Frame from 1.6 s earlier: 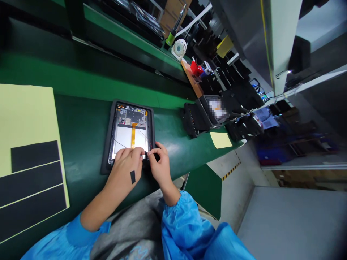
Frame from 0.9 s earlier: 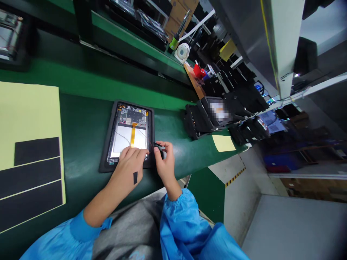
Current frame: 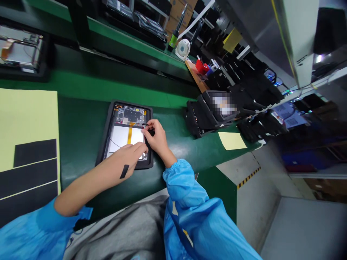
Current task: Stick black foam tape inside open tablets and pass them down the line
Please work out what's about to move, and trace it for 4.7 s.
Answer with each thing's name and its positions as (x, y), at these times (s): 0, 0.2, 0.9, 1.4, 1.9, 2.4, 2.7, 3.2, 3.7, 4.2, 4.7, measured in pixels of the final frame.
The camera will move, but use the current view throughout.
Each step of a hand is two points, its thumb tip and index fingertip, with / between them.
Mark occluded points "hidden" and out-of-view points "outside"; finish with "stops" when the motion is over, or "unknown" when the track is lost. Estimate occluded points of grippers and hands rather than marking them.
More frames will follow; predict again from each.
narrow black foam tape strip: (125, 171) (122, 167) (114, 177) (118, 174) (131, 166) (131, 166) (124, 168) (135, 174) (130, 176) stops
left hand: (135, 156)/(143, 158) (139, 154)/(144, 157) (133, 158)/(138, 157) (136, 157)/(139, 158) (141, 151)/(138, 157) (137, 152)/(140, 152) (140, 155)/(141, 157) (145, 153)/(143, 158) stops
right hand: (143, 130)/(145, 126) (143, 130)/(145, 125) (150, 129)/(152, 129) (144, 151)/(146, 154) (145, 154)/(146, 156) (144, 152)/(146, 154) (147, 145)/(145, 153) (150, 145)/(143, 155) (145, 136)/(145, 138) (144, 134)/(143, 135) (144, 133)/(142, 134)

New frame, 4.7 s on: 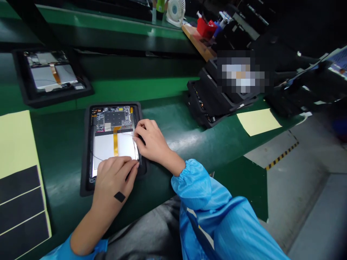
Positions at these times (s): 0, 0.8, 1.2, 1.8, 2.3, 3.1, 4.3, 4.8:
narrow black foam tape strip: (120, 196) (109, 176) (102, 175) (95, 192) (90, 196) (91, 215) (135, 147) (136, 142)
left hand: (137, 164)/(137, 165) (139, 161)/(134, 167) (132, 159)/(135, 165) (124, 172)/(134, 165) (122, 172)/(133, 163) (121, 182)/(135, 161) (131, 131)/(132, 138) (130, 132)/(136, 138)
right hand: (135, 137)/(133, 139) (134, 137)/(132, 138) (133, 136)/(131, 138) (132, 137)/(132, 139) (135, 171)/(130, 165) (96, 202)/(91, 208) (140, 162)/(141, 161) (139, 158)/(140, 158)

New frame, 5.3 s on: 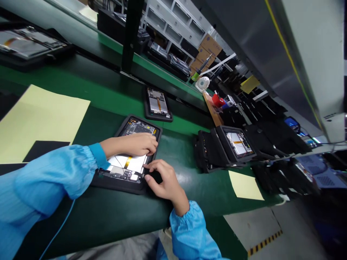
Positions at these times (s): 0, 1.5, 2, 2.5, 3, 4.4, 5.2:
open tablet in black foam tray: (131, 154) (131, 154) (131, 155) (162, 93) (168, 67) outside outside
open tablet in black foam tray: (158, 103) (158, 103) (158, 103) (158, 103) (184, 107) (137, 95) (88, 72)
left hand: (148, 150)/(145, 157) (150, 140)/(150, 146) (117, 150)/(117, 142) (158, 88)/(154, 86) (182, 82)/(180, 77) (27, 203)/(38, 177) (33, 189)/(35, 171)
right hand: (146, 176)/(149, 176) (137, 172)/(139, 162) (150, 155)/(155, 146) (190, 121)/(190, 118) (178, 116)/(181, 118) (151, 99)/(155, 101) (101, 65)/(107, 69)

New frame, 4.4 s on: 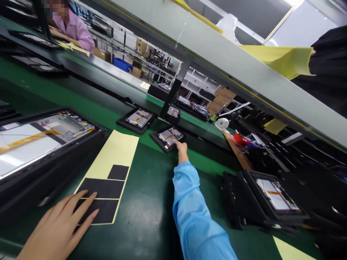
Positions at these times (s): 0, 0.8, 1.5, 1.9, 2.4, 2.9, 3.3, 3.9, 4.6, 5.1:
open tablet in black foam tray: (169, 137) (142, 122) (164, 184) (161, 179) stops
wide black foam tape piece: (114, 172) (114, 172) (114, 172) (114, 172) (109, 177) (111, 178) (110, 178) (111, 178) (108, 200) (103, 233)
left hand: (89, 216)/(98, 196) (98, 205)/(101, 190) (102, 192)/(103, 171) (111, 189)/(110, 167) stops
right hand: (177, 139)/(179, 140) (149, 118)/(151, 119) (171, 168)/(179, 160) (114, 171)/(111, 171) (117, 171)/(112, 173) (117, 171)/(113, 173) (115, 171)/(113, 174) (117, 171)/(114, 173) (95, 201)/(91, 205) (105, 206)/(106, 219)

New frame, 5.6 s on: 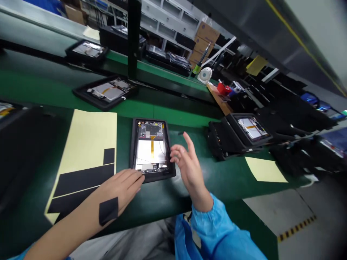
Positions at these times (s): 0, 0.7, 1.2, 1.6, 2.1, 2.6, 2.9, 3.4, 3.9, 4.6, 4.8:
wide black foam tape piece: (108, 210) (136, 165) (134, 168) (133, 169) (130, 168) (130, 168) (130, 168) (130, 168) (130, 167) (129, 168) (131, 174)
narrow black foam tape strip: hidden (183, 149) (177, 144) (172, 151) (166, 156) (159, 147) (166, 145) (169, 147) (166, 152) (160, 155) (160, 154)
left hand: (137, 185)/(146, 178) (166, 161)/(163, 164) unknown
right hand: (177, 147)/(181, 133) (180, 164)/(184, 150) (174, 156)/(180, 144) (173, 163)/(174, 148) (169, 171)/(164, 156) (165, 165)/(159, 148) (164, 163)/(166, 145) (169, 162)/(167, 147) (167, 166)/(163, 156) (163, 168)/(159, 155) (164, 168)/(159, 153)

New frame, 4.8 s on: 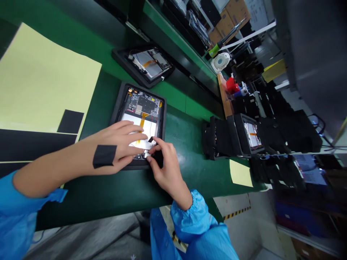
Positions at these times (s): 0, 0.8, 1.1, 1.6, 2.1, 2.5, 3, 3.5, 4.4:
wide black foam tape piece: (105, 156) (120, 174) (119, 172) (118, 169) (89, 181) (109, 162) (103, 173) (106, 161) (121, 144)
narrow black foam tape strip: (151, 139) (164, 136) (160, 133) (163, 117) (152, 149) (150, 150) (149, 150) (151, 152) (153, 152)
left hand: (135, 151)/(145, 155) (146, 153)/(146, 157) (146, 153)/(146, 157) (146, 153)/(145, 156) (138, 156)/(142, 154) (143, 147)/(140, 151) (135, 154)/(145, 154) (129, 154)/(145, 158) (149, 147)/(150, 151)
right hand: (151, 156)/(150, 138) (159, 153)/(163, 137) (158, 149)/(158, 131) (157, 133)/(160, 119) (169, 158)/(160, 147) (163, 162)/(151, 148) (164, 162)/(150, 150) (168, 163)/(151, 151) (169, 164)/(153, 152)

